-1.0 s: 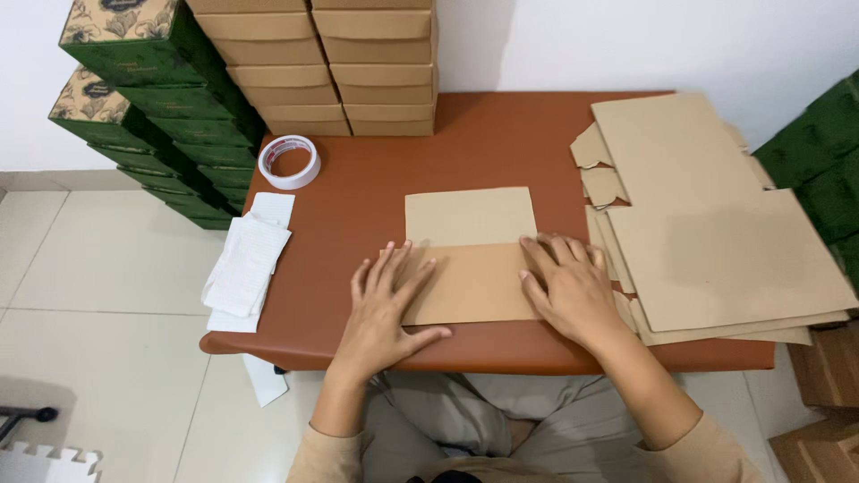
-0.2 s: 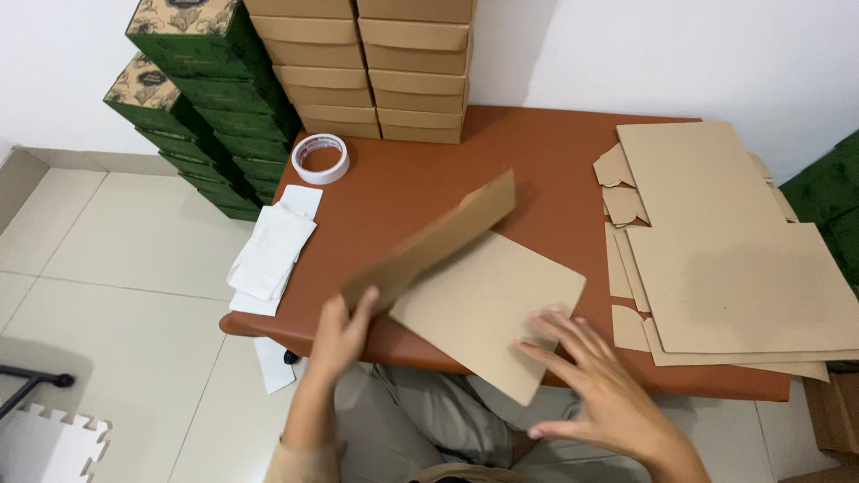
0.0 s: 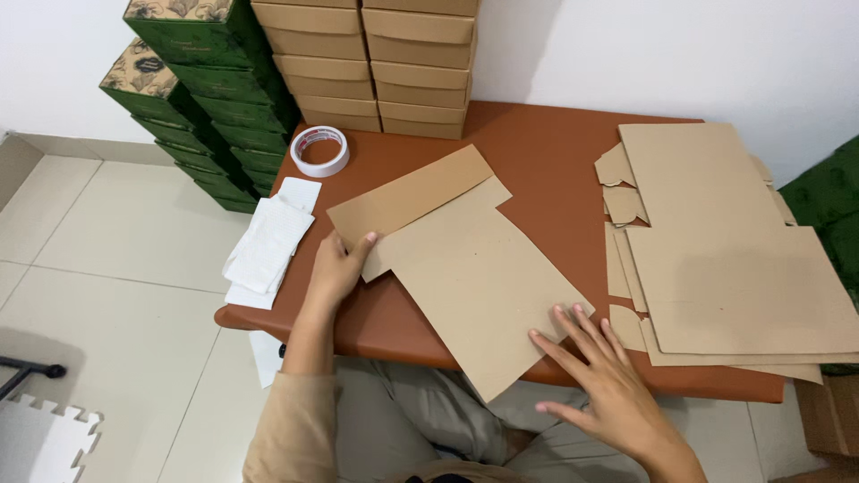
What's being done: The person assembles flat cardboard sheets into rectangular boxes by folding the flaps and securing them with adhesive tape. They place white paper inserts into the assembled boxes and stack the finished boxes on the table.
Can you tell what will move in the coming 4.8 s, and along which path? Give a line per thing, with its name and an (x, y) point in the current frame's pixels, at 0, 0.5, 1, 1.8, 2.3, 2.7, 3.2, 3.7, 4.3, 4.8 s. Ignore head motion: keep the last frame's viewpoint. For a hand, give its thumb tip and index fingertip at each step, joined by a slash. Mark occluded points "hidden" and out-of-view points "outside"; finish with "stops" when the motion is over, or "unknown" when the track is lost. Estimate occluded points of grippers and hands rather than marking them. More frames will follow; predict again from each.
flat brown cardboard box blank: (456, 262) (469, 265) (486, 267) (492, 265) (487, 257) (493, 267) (493, 309) (490, 287) (489, 279) (492, 273)
left hand: (374, 235)/(372, 227) (470, 412)/(481, 319) (441, 369)/(455, 350) (453, 345)/(449, 345) (433, 342)/(427, 343) (441, 361)/(434, 342) (444, 414)/(446, 342) (448, 311)/(397, 266) (453, 294)/(438, 266) (431, 272)/(442, 259)
right hand: (536, 407)/(531, 333) (519, 378)/(512, 333) (538, 359)/(522, 350) (532, 365)/(526, 344) (438, 378)/(438, 343) (508, 380)/(496, 345) (552, 399)/(544, 392) (537, 267)/(530, 258) (538, 285)/(535, 259) (419, 355)/(439, 310)

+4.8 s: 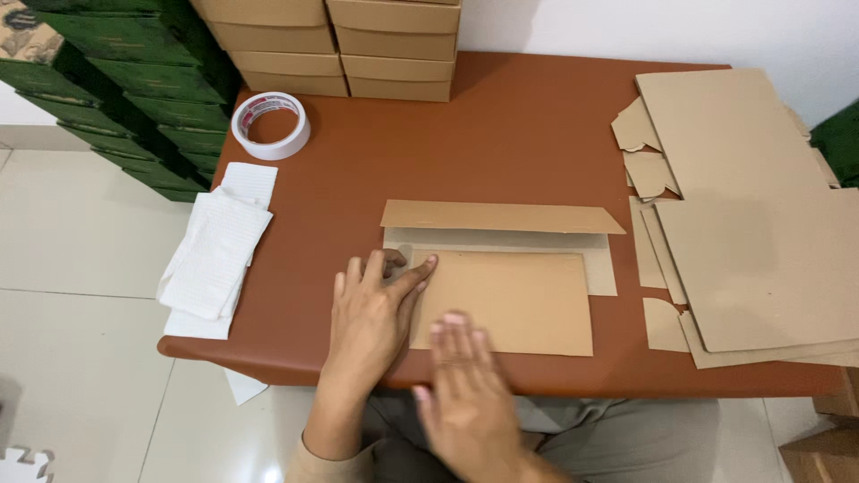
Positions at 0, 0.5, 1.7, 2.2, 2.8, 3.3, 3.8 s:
flat brown cardboard box blank: (499, 278) (506, 282) (518, 328) (576, 336) (565, 305) (556, 288) (543, 272)
left hand: (423, 281)/(434, 263) (427, 289)/(436, 262) (421, 326)/(379, 281) outside/(483, 407) (418, 407)/(407, 375) (478, 413)/(452, 358) (446, 331)/(427, 301)
right hand: (415, 388)/(436, 329) (540, 388)/(541, 338) (637, 306)/(615, 320) (762, 312)/(671, 274) (525, 447)/(532, 379) (536, 357)/(520, 346) (526, 326)/(544, 292)

